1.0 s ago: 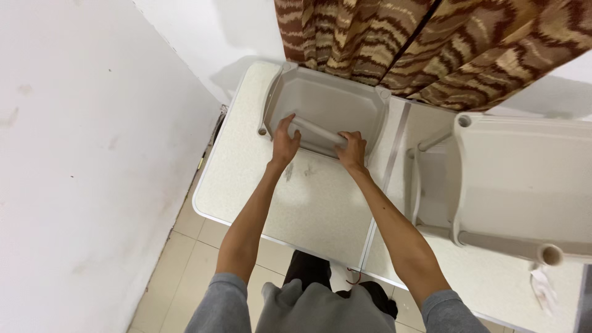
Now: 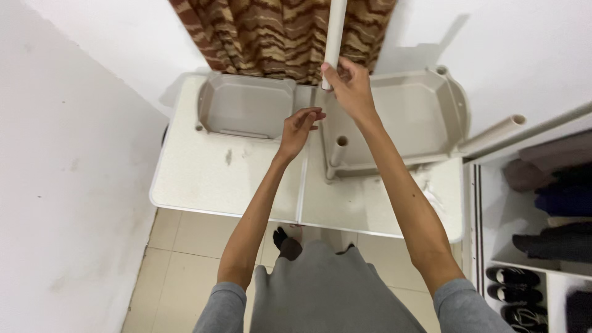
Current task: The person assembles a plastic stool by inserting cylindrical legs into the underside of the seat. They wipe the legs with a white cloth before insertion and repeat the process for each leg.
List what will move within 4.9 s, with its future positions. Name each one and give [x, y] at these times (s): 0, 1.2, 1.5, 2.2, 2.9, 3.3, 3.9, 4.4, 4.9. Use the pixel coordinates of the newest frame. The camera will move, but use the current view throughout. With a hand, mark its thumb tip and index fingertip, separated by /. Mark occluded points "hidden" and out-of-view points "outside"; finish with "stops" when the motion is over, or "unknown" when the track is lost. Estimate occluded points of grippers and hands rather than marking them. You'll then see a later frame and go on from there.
beige plastic tube leg: [334, 42] [409, 107] [423, 120] [445, 123] [452, 136] [483, 107] [479, 154] [419, 194] [438, 201]
beige plastic tiered stool frame with legs: [400, 123] [380, 118] [381, 116] [385, 123] [381, 130] [377, 131] [411, 129] stops
left hand: [313, 113]/[320, 109] [361, 149]/[363, 153] [350, 157]/[350, 148] [383, 187]/[376, 173] [361, 185]/[346, 173] [377, 190]/[377, 184] [438, 186]/[429, 172] [425, 203]/[412, 192] [440, 216]/[429, 202]
right hand: [324, 63]/[322, 67] [407, 136]/[405, 134] [411, 150]/[412, 143] [435, 154]/[426, 149] [440, 162]/[416, 158] [479, 130]/[454, 134] [480, 185]/[462, 179] [438, 197]/[437, 192] [439, 216]/[441, 206]

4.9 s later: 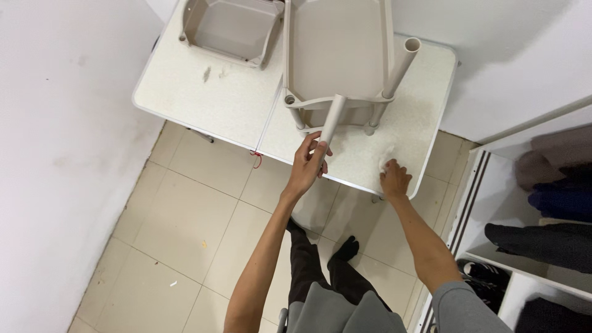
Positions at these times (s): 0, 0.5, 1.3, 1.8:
beige plastic tube leg: [329, 130] [343, 133] [346, 140] [352, 134]
white cloth: [387, 159] [385, 164] [343, 151] [370, 111]
left hand: [323, 142]/[326, 132] [337, 145]/[340, 135] [337, 158]/[346, 152] [338, 150]/[350, 141]
right hand: [380, 175]/[386, 166] [377, 162]/[382, 156] [348, 155]/[342, 145] [369, 123]/[370, 110]

